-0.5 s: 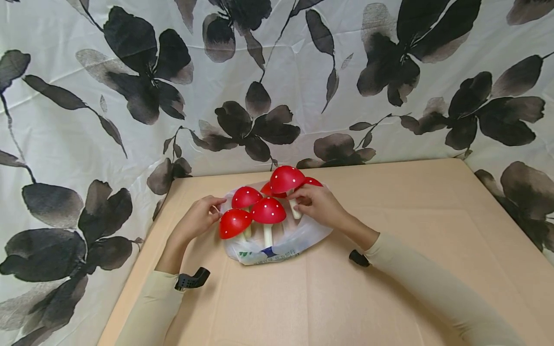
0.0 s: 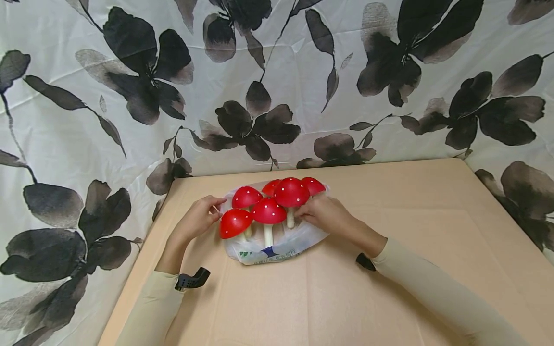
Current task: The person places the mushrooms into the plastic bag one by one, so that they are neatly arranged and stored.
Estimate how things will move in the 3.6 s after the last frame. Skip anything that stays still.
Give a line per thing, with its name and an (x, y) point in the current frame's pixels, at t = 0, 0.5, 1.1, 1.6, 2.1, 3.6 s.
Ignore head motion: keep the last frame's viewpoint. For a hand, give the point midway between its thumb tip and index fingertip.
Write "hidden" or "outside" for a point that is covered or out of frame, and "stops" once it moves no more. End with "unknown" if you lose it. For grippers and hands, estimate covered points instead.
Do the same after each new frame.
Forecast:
red-capped toy mushroom with white stem: (292, 198) (292, 198) (291, 198) (293, 196) (302, 205) hidden
right hand: (296, 219) (305, 224) (297, 190) (292, 190) (302, 197) unknown

